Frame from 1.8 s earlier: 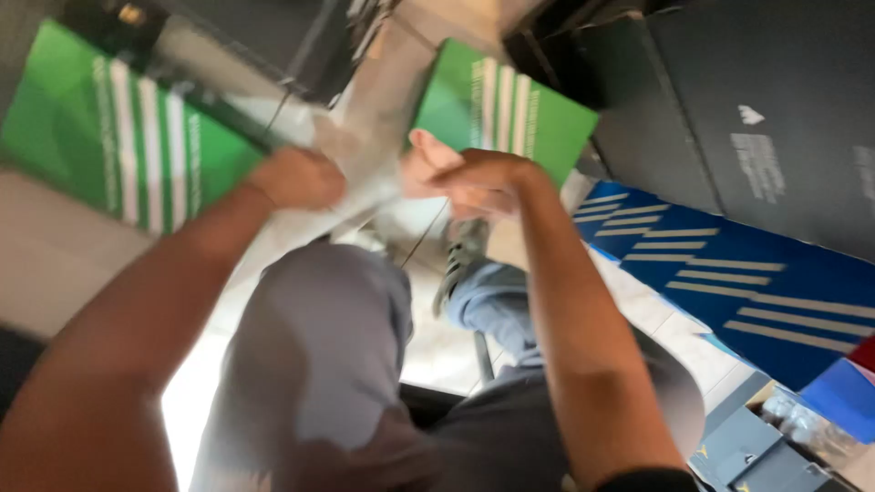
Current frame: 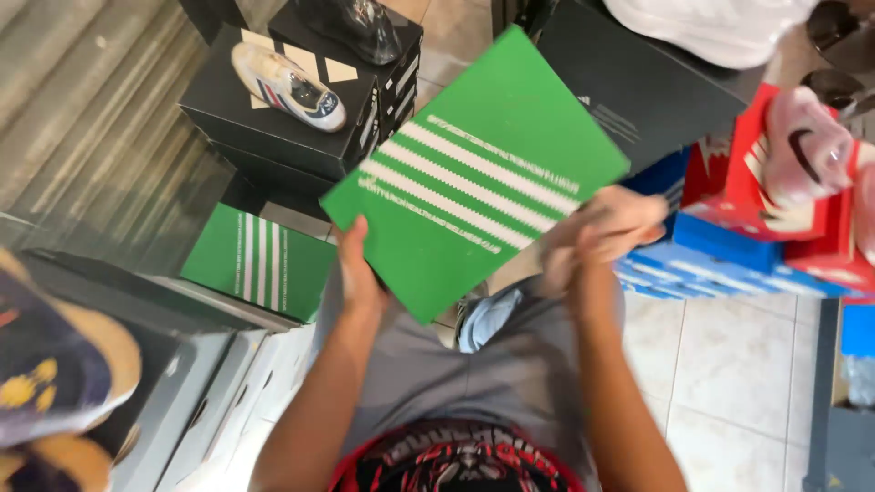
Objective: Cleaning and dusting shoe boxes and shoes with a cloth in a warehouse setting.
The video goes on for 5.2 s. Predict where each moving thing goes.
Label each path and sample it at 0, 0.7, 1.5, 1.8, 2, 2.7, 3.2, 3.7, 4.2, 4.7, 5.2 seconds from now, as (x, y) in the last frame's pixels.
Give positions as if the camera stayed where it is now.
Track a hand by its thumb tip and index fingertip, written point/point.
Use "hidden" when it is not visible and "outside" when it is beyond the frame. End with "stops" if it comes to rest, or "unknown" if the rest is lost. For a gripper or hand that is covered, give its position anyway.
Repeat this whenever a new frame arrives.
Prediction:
green shoe box with white stripes: (472, 178) (452, 254) (140, 204) (135, 233) (151, 235) (165, 234) (160, 232) stops
green shoe box with white stripes: hidden hidden (476, 191) (476, 191) (476, 191) (476, 191) (476, 191) (476, 191) (419, 191) (410, 202) (416, 186)
pink cloth: (612, 225) (582, 206) (301, 197) (260, 208) (261, 209) (281, 216) (235, 207) (301, 202) (479, 216) (468, 219) (480, 220)
left hand: (365, 212)/(344, 201) (353, 314)/(329, 236) (163, 252)/(132, 255) (163, 272)/(140, 279) (177, 269)/(160, 277) (249, 234)/(215, 215) (215, 244)/(171, 239) (227, 224)/(226, 214) (376, 185)/(373, 187) (369, 177)/(364, 187) (367, 157)/(368, 169)
right hand: (629, 222)/(602, 221) (540, 257)/(512, 226) (250, 196)/(277, 170) (209, 218)/(248, 193) (233, 215)/(260, 203) (275, 234)/(285, 220) (243, 219)/(237, 216) (303, 208)/(305, 209) (480, 195)/(481, 191) (455, 208)/(457, 207) (462, 204)/(477, 203)

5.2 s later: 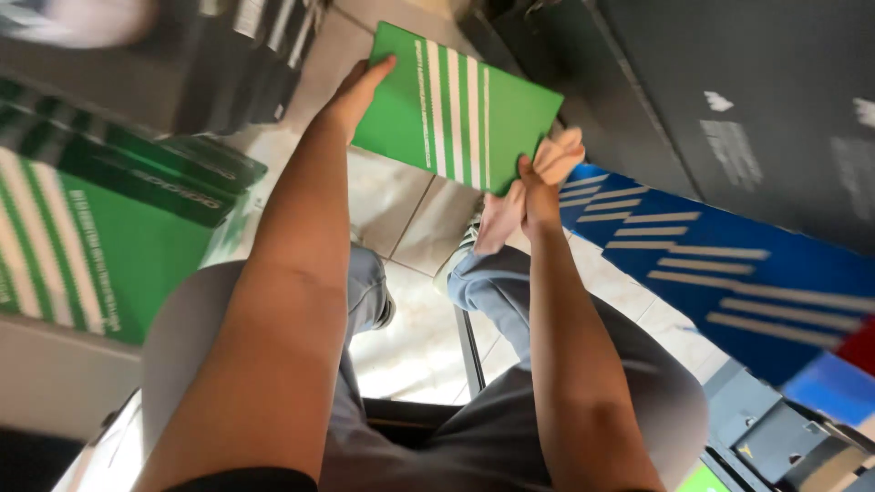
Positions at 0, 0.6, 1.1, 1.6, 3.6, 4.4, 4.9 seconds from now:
green shoe box with white stripes: (458, 112) (469, 142) outside outside outside outside outside
pink cloth: (536, 180) (629, 371) (105, 383) (66, 386) (106, 220) (197, 91) (383, 266)
left hand: (389, 57)/(384, 62) (241, 16)/outside unknown
right hand: (520, 155)/(537, 147) (605, 362)/(657, 271) (42, 404)/(66, 324) (11, 402)/(23, 362) (115, 224)/(95, 203) (169, 153)/(164, 142) (358, 300)/(357, 279)

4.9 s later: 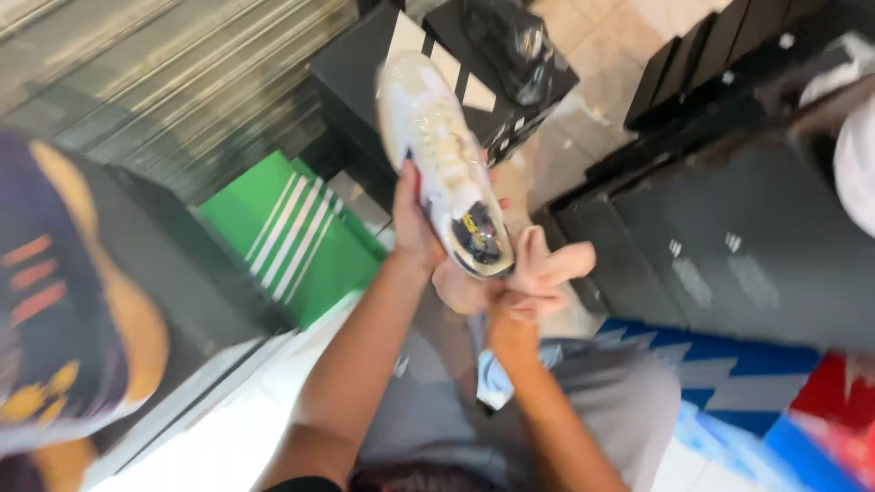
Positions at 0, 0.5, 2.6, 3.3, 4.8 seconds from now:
pink cloth: (533, 273) (482, 343) (537, 226) (483, 366) (571, 306)
white sneaker with navy and red stripes: (443, 164) (494, 256) (505, 350) (482, 282) (511, 354)
left hand: (407, 157)/(463, 139) (490, 308)/(493, 272) (490, 323)/(513, 288) (456, 290)/(464, 263) (507, 327)/(507, 284)
right hand: (512, 296)/(515, 281) (503, 336)/(510, 279) (538, 286)/(550, 245) (508, 388)/(507, 354) (552, 349)/(565, 318)

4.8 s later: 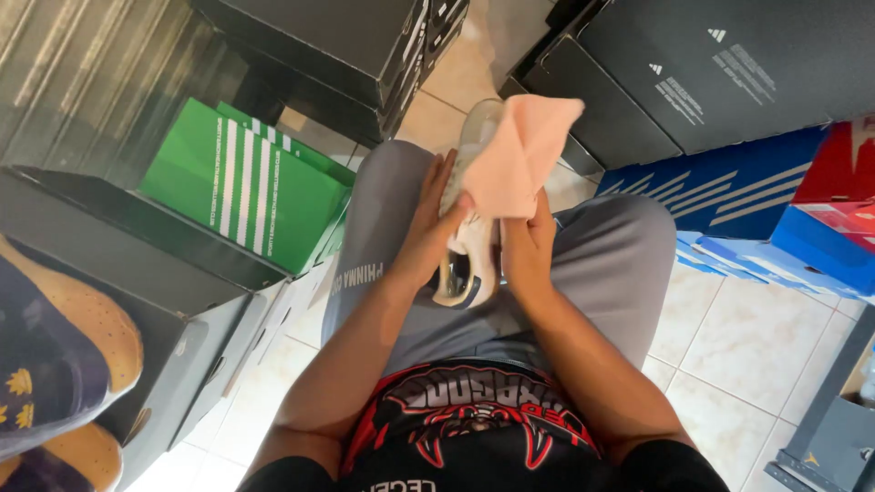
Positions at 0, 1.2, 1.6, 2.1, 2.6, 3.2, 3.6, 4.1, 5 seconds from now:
pink cloth: (520, 153) (415, 245) (493, 128) (553, 136) (342, 118) (300, 141) (312, 141) (306, 143) (330, 107)
white sneaker with navy and red stripes: (470, 219) (423, 163) (444, 179) (461, 186) (262, 184) (187, 181) (198, 176) (200, 180) (246, 178)
left hand: (455, 189)/(451, 151) (432, 183)/(402, 129) (459, 198)/(422, 129) (434, 235)/(443, 162) (292, 170)/(303, 152) (300, 216)/(266, 181) (290, 200)/(273, 190) (292, 196)/(222, 180) (278, 187)/(232, 161)
right hand: (511, 204)/(516, 169) (446, 256)/(425, 224) (451, 208)/(470, 145) (488, 187)/(466, 173) (332, 151)/(322, 152) (299, 165)/(297, 142) (307, 170)/(296, 141) (294, 180)/(287, 148) (309, 135)/(319, 98)

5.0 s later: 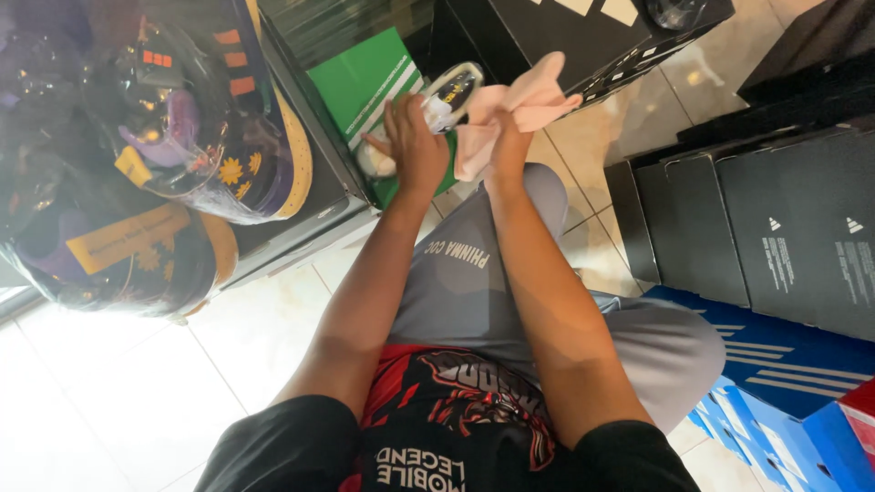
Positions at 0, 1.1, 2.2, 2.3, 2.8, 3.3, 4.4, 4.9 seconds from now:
pink cloth: (517, 109) (452, 123) (693, 186) (738, 199) (768, 244) (674, 177) (747, 235) outside
white sneaker with navy and red stripes: (424, 119) (378, 83) (407, 92) stops
black shoe box with three white bars: (574, 30) (574, 30) (574, 30) (574, 30) (574, 30) (574, 30) (653, 97) (647, 337)
left hand: (433, 141)/(421, 99) (414, 133)/(395, 86) (645, 182)/(657, 142) (692, 194)/(711, 161) (750, 230)/(756, 211) (629, 5)/outside outside (638, 274)/(613, 216)
right hand: (486, 119)/(510, 97) (432, 152)/(427, 136) (645, 185)/(659, 170) (691, 201)/(698, 188) (734, 229)/(717, 229) (670, 165)/(652, 165) (714, 218)/(683, 200) outside/(817, 481)

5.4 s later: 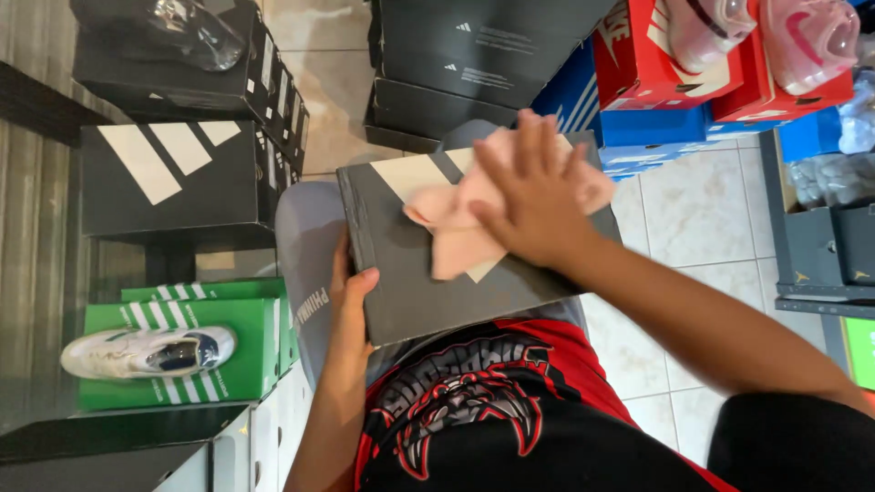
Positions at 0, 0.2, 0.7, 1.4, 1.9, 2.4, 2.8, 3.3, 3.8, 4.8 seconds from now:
pink cloth: (492, 198) (445, 278) (342, 210) (387, 199) (461, 189) (520, 183) (377, 220) (435, 201) (574, 161) (591, 202)
black shoe box with three white bars: (479, 243) (487, 241) (510, 256) (518, 255) (527, 268) (526, 269) (526, 269) (528, 273) (515, 266) (473, 244)
left hand: (370, 265)/(343, 223) (378, 277)/(358, 228) (402, 298)/(374, 242) (404, 297)/(397, 244) (419, 302)/(397, 237) (420, 308)/(395, 240) (420, 311)/(398, 243) (418, 309)/(399, 245) (399, 296)/(385, 243) (384, 287)/(382, 253)
right hand: (465, 216)/(470, 156) (441, 307)/(404, 260) (374, 208)/(394, 191) (417, 217)/(458, 205) (478, 213)/(511, 206) (526, 206)/(554, 204) (419, 245)/(415, 218) (462, 228)/(476, 220) (578, 199)/(603, 193) (572, 262)/(545, 200)

